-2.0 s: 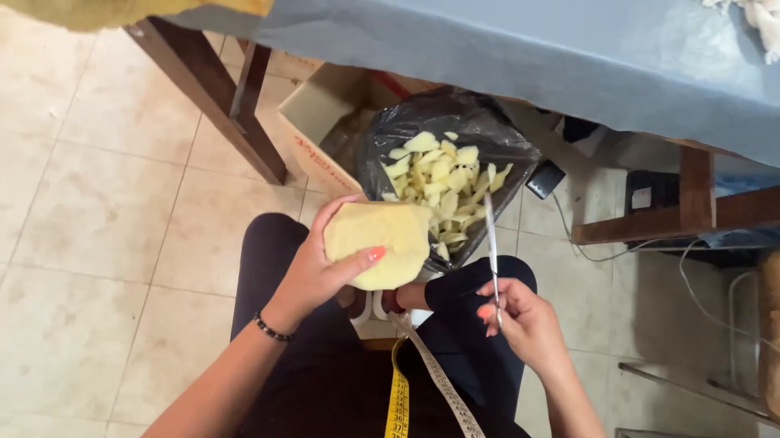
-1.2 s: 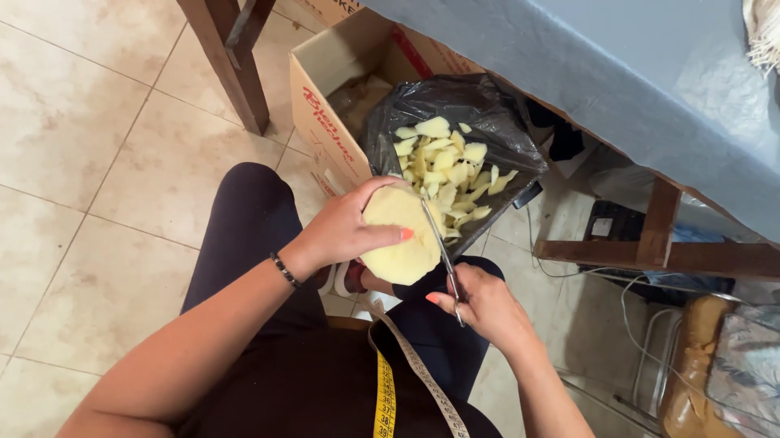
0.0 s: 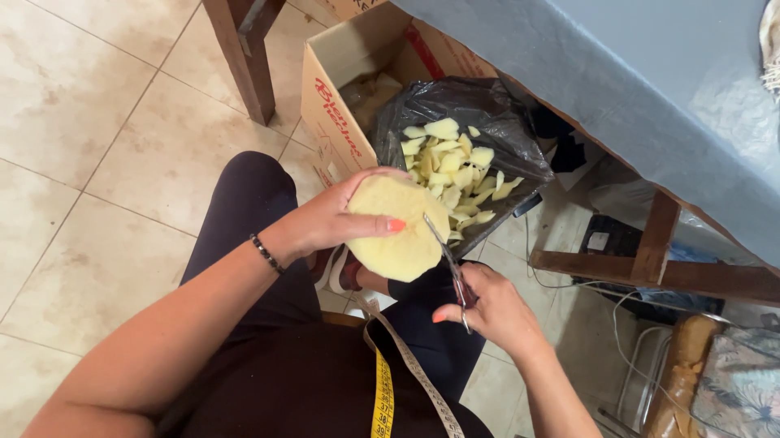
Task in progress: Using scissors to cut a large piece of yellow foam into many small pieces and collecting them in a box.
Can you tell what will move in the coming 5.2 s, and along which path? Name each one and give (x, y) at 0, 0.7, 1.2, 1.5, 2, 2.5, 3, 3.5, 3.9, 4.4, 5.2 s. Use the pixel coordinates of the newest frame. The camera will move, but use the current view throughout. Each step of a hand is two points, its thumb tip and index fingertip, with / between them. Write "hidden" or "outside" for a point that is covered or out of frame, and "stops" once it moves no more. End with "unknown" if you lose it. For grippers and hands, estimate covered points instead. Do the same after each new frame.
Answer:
rounded yellow foam chunk: (399, 226) (405, 247) (397, 224) (400, 244) (393, 217) (412, 226) (404, 219) (409, 232) (403, 212) (412, 229) (415, 234)
metal scissors: (451, 265) (452, 269) (454, 261) (454, 278) (456, 257) (464, 259) (448, 263) (442, 259) (451, 246) (451, 249) (427, 255)
left hand: (403, 226)/(409, 174) (406, 242)/(407, 200) (402, 214)/(396, 172) (405, 236)/(405, 193) (397, 209)/(383, 169) (406, 234)/(394, 176) (412, 216)/(407, 169) (412, 251)/(395, 177) (421, 230)/(387, 164) (415, 278)/(404, 163) (442, 249)/(403, 168)
right hand: (434, 316)/(463, 298) (427, 315)/(451, 295) (437, 293)/(454, 307) (439, 328)/(454, 299) (440, 302)/(459, 304) (433, 311)/(474, 271) (431, 295)/(453, 305) (434, 279)/(456, 290) (432, 280)/(444, 292) (415, 275)/(443, 239) (388, 302)/(427, 279)

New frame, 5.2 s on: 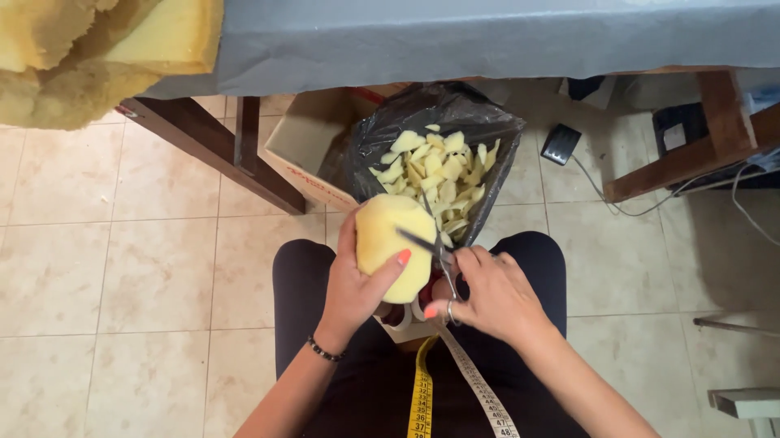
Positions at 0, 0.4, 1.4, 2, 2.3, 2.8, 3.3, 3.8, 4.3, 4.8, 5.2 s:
rounded yellow foam chunk: (395, 247) (383, 239) (385, 238) (391, 239) (377, 237) (387, 233) (382, 233) (397, 253) (399, 244) (387, 240) (371, 254)
metal scissors: (441, 254) (431, 255) (446, 251) (441, 260) (446, 254) (434, 262) (437, 261) (447, 267) (446, 258) (450, 251) (502, 257)
left hand: (414, 248)/(365, 200) (397, 233)/(353, 199) (401, 230)/(361, 200) (400, 228)/(371, 202) (386, 222)/(354, 204) (393, 227)/(370, 203) (383, 224)/(359, 203) (399, 241)/(389, 223) (401, 231)/(394, 215) (390, 225)/(382, 212) (381, 280)/(344, 217)
right hand: (423, 312)/(457, 275) (421, 292)/(449, 288) (437, 306)/(464, 281) (429, 290)/(451, 301) (439, 297)/(455, 296) (419, 303)/(446, 294) (423, 297)/(437, 310) (431, 316)/(455, 294) (431, 293)/(453, 302) (444, 280)/(458, 292) (508, 314)/(483, 302)

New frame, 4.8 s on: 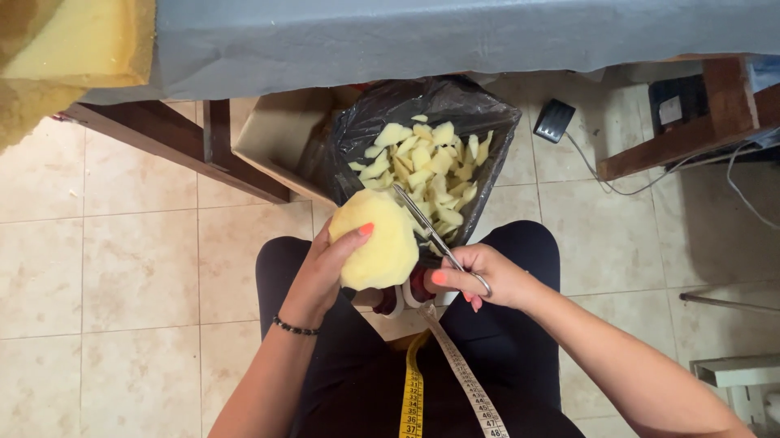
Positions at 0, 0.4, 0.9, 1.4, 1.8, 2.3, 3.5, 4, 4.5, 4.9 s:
rounded yellow foam chunk: (374, 240) (357, 258) (432, 284) (404, 323) (367, 266) (355, 220) (359, 243) (346, 230) (365, 238) (354, 230)
metal scissors: (441, 245) (497, 256) (520, 258) (484, 269) (449, 282) (444, 244) (430, 248) (441, 233) (425, 247) (425, 243)
left hand: (376, 226)/(368, 207) (367, 289)/(327, 216) (442, 341)/(448, 325) (391, 370)/(355, 267) (362, 293)/(334, 234) (357, 243)/(335, 189) (366, 254)/(332, 218) (348, 237)/(311, 204) (360, 258)/(327, 218) (349, 245)/(318, 211)
right hand: (436, 275)/(451, 287) (503, 319)/(477, 301) (466, 295)/(465, 262) (442, 325)/(444, 273) (440, 352)/(465, 309) (431, 289)/(462, 283) (420, 310)/(462, 278) (437, 288)/(455, 282) (407, 294)/(438, 284) (413, 284)/(435, 290)

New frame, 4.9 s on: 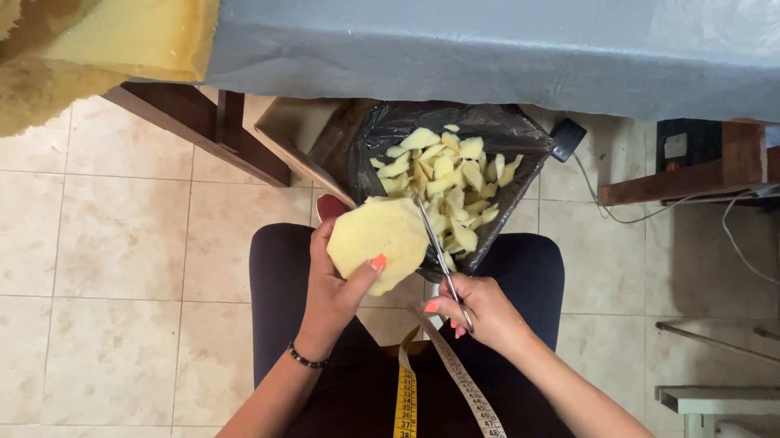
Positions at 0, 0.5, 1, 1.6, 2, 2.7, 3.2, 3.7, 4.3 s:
rounded yellow foam chunk: (378, 243) (385, 255) (385, 240) (381, 242) (374, 238) (374, 237) (367, 218) (442, 282) (433, 310)
metal scissors: (442, 262) (448, 282) (445, 273) (445, 271) (449, 270) (450, 272) (466, 255) (521, 256) (492, 290)
left hand: (373, 261)/(341, 218) (374, 269)/(358, 220) (369, 247)/(363, 206) (365, 247)/(365, 208) (358, 240)/(360, 206) (356, 237)/(359, 203) (358, 226)/(343, 182) (441, 316)/(461, 311) (427, 357)/(405, 241)
right hand: (426, 302)/(447, 310) (438, 341)/(453, 310) (433, 315)/(454, 324) (432, 308)/(448, 326) (465, 325)/(440, 313) (457, 317)/(469, 332) (481, 315)/(474, 317) (520, 309)/(480, 283) (464, 301)/(468, 277)

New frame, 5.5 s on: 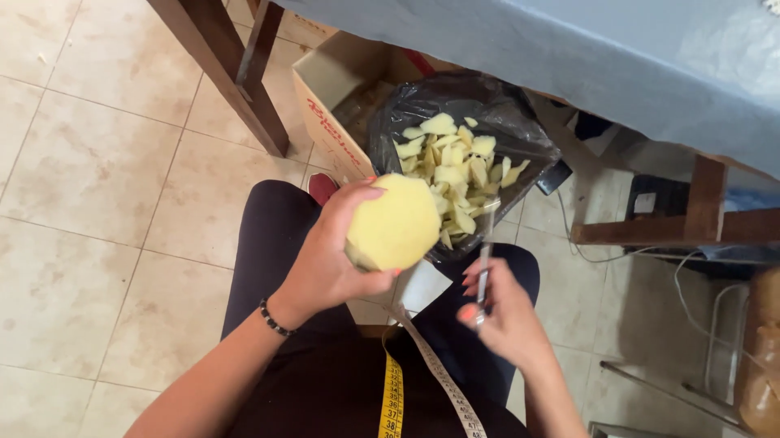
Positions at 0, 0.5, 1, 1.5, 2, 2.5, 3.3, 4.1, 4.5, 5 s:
rounded yellow foam chunk: (394, 223) (403, 211) (402, 199) (409, 227) (412, 213) (397, 207) (393, 196) (422, 246) (312, 244) (323, 245)
metal scissors: (485, 260) (449, 239) (465, 233) (467, 248) (464, 235) (481, 239) (469, 229) (513, 222) (489, 334) (442, 287)
left hand: (395, 277)/(378, 197) (397, 259)/(398, 193) (407, 245)/(396, 175) (401, 274)/(410, 193) (412, 247)/(411, 171) (383, 252)/(385, 173) (377, 240)/(373, 160) (385, 271)/(407, 193) (275, 276)/(284, 208) (290, 273)/(300, 218)
right hand: (458, 307)/(468, 276) (426, 289)/(460, 285) (443, 282)/(467, 284) (448, 299)/(476, 272) (445, 272)/(472, 278) (468, 294)/(473, 273) (454, 275)/(467, 277) (469, 282)/(487, 225) (496, 393)/(475, 354) (421, 342)/(459, 333)

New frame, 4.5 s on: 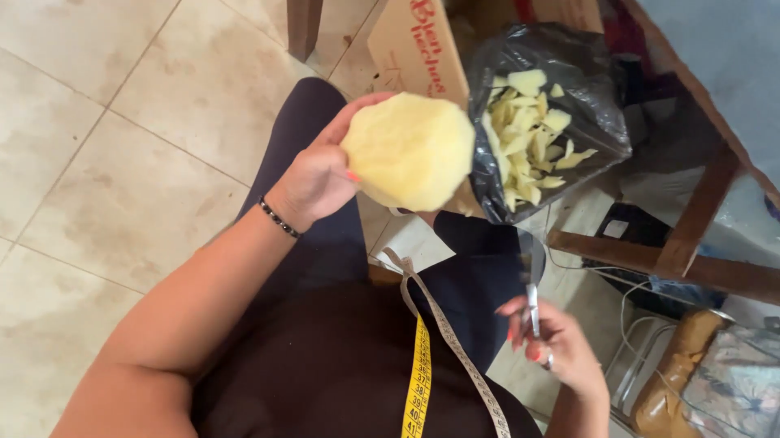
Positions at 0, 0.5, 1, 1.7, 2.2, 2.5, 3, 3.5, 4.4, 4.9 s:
rounded yellow foam chunk: (408, 152) (378, 164) (375, 166) (366, 162) (341, 122) (263, 51) (226, 34) (307, 83) (351, 60) (384, 28)
metal scissors: (531, 298) (471, 245) (468, 234) (519, 242) (441, 262) (383, 210) (352, 199) (422, 225) (388, 217) (353, 217)
left hand: (355, 175)/(390, 101) (333, 182)/(357, 126) (332, 185)/(356, 129) (325, 180)/(351, 131) (297, 149)/(326, 90) (232, 87)/(255, 40) (194, 72)/(216, 25) (263, 114)/(294, 59) (301, 94)/(341, 36) (338, 44)/(355, 4)
right hand: (534, 353)/(503, 315) (435, 292)/(474, 293) (435, 267)/(472, 273) (476, 283)/(498, 291) (428, 297)/(434, 285) (372, 227)/(393, 233) (351, 214)/(361, 220) (421, 246)/(429, 243) (386, 233)/(395, 236) (339, 221)/(362, 234)

